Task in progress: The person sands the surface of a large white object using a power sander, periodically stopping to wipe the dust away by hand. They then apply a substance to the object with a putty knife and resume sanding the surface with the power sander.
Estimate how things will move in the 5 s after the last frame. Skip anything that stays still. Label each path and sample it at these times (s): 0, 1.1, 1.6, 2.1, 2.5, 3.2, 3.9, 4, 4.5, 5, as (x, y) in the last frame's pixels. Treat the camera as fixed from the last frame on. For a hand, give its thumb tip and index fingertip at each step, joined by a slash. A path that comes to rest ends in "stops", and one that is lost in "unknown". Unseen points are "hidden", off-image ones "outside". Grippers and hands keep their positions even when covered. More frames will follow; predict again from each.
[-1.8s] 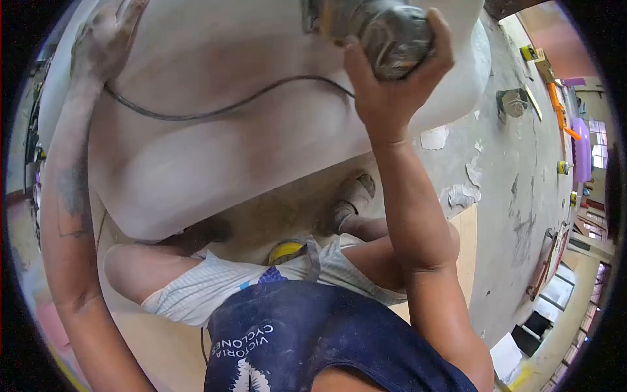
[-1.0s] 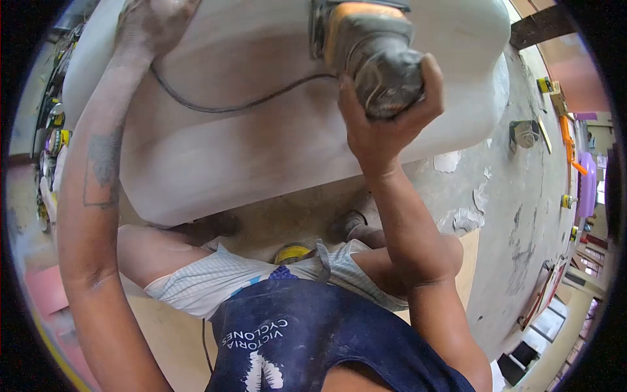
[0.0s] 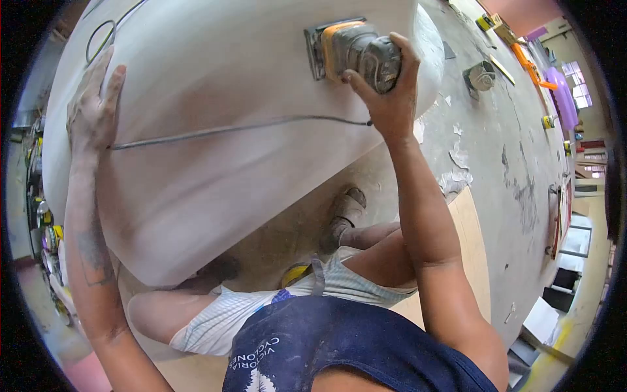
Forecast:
orange and gray power sander: (355, 54) (358, 35) (362, 47) (349, 41) (365, 41) (398, 37) (413, 8) (410, 20) (397, 44) (399, 33)
left hand: (120, 67)/(106, 48) outside outside outside outside outside stops
right hand: (346, 75)/(390, 36) (355, 61)/(397, 21) (354, 77)/(401, 43) (338, 74)/(389, 36) (353, 76)/(400, 41) (392, 55)/(435, 34) (410, 19)/(452, 3) (404, 39)/(446, 22) (392, 63)/(432, 39) (402, 53)/(436, 31)

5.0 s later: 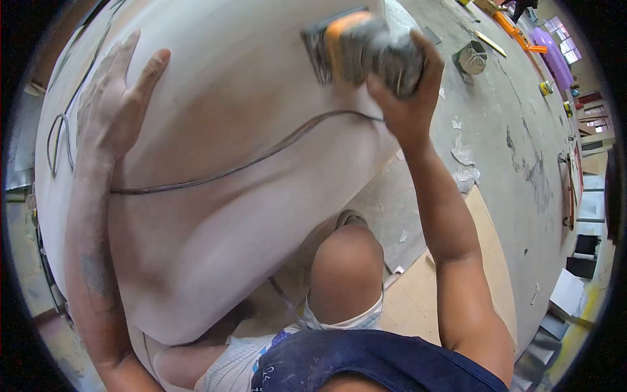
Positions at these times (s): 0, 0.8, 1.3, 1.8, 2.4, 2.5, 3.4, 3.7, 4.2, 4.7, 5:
orange and gray power sander: (362, 51) (366, 51) (338, 98) (319, 79) (282, 134) (272, 115) (400, 31) (404, 34) (392, 38) (398, 58) (416, 90)
left hand: (164, 59)/(128, 31) (159, 58)/(124, 31) (157, 59)/(125, 32) (167, 60)/(122, 47) (169, 56)/(121, 44) (166, 57)/(123, 43) (156, 52)/(131, 33) (157, 52)/(132, 29) (156, 54)/(131, 31) stops
right hand: (372, 77)/(412, 36) (362, 73)/(410, 30) (340, 126)/(378, 69) (321, 108)/(364, 47) (293, 168)/(329, 110) (276, 157)/(313, 86) (399, 59)/(436, 25) (405, 55)/(439, 22) (397, 64)/(429, 27) (403, 84)/(435, 43) (428, 108)/(436, 61)

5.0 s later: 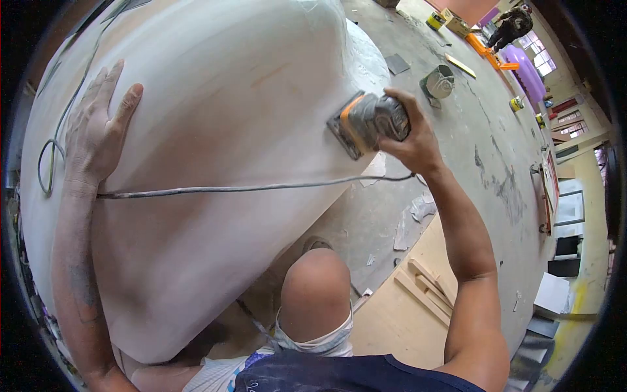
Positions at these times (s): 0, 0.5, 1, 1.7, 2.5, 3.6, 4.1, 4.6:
orange and gray power sander: (367, 122) (352, 125) (349, 100) (350, 96) (346, 120) (337, 139) (313, 137) (288, 169)
right hand: (379, 138)/(388, 93) (364, 139)/(365, 90) (361, 116)/(366, 70) (359, 110)/(369, 66) (357, 131)/(360, 83) (344, 145)/(346, 95) (325, 150)/(326, 92) (302, 178)/(302, 119)

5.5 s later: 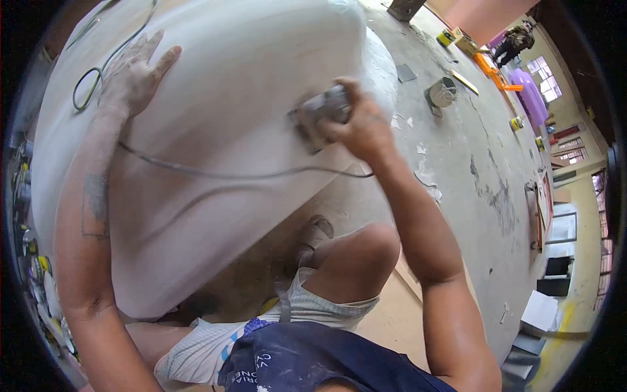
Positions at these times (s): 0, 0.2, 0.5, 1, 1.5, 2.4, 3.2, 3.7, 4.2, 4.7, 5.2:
orange and gray power sander: (319, 118) (352, 104) (330, 128) (308, 104) (320, 75) (308, 179) (359, 139) (394, 118) (384, 96) (401, 125) (365, 108)
left hand: (176, 52)/(153, 31) (180, 50)/(154, 28) (182, 55)/(157, 27) (185, 54)/(159, 27) (194, 51)/(159, 32) (182, 51)/(159, 24) stops
right hand: (323, 124)/(339, 82) (358, 107)/(369, 75) (343, 138)/(345, 96) (314, 116)/(328, 74) (319, 93)/(350, 58) (317, 209)/(313, 166) (363, 152)/(381, 119) (399, 120)/(418, 106) (390, 93)/(408, 73) (407, 125)/(424, 121) (372, 116)/(384, 85)

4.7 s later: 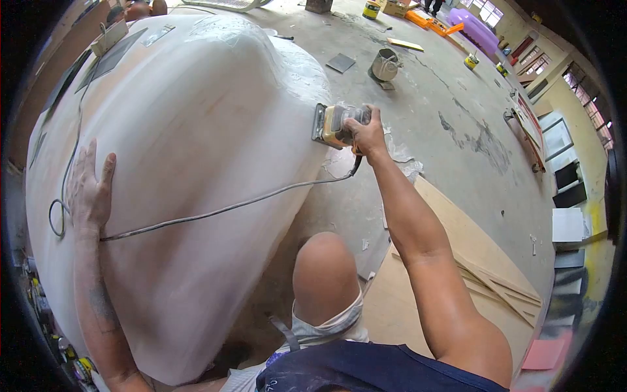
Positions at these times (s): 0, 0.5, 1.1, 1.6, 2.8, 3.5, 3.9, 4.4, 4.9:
orange and gray power sander: (339, 124) (286, 130) (275, 131) (207, 238) (215, 66) (119, 175) (205, 70) (151, 181) (175, 182)
left hand: (111, 156)/(88, 141) (110, 158)/(88, 142) (113, 157)/(90, 141) (113, 157)/(90, 141) (124, 164)/(89, 139) (64, 161)/(84, 152) (96, 155)/(91, 146) (95, 156)/(91, 147) (99, 210)/(78, 182)
right hand: (344, 122)/(362, 109) (294, 136)/(296, 98) (285, 135)/(283, 99) (219, 261)/(190, 227) (221, 62)/(237, 26) (131, 206)/(105, 157) (205, 65)/(229, 29) (164, 207)/(157, 151) (189, 202)/(186, 157)

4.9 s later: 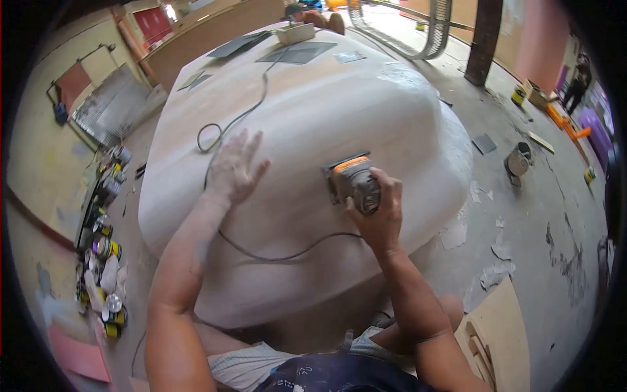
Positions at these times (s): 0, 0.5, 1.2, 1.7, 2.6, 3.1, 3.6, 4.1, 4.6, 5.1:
orange and gray power sander: (353, 181) (348, 182) (346, 143) (296, 99) (233, 156) (204, 163) (297, 123) (326, 101) (196, 170) (350, 92)
left hand: (267, 163)/(256, 132) (295, 152)/(281, 125) (161, 193)/(152, 181) (162, 193)/(152, 183) (160, 193)/(152, 185) (140, 196)/(139, 195) (141, 194)/(144, 198) (145, 192)/(147, 199) stops
right hand: (352, 200)/(373, 169) (350, 197)/(371, 166) (348, 145)/(368, 113) (283, 89)/(289, 64) (239, 154)/(221, 119) (194, 163)/(193, 125) (293, 115)/(292, 78) (315, 89)/(322, 61) (181, 167)/(180, 131) (336, 75)/(347, 53)

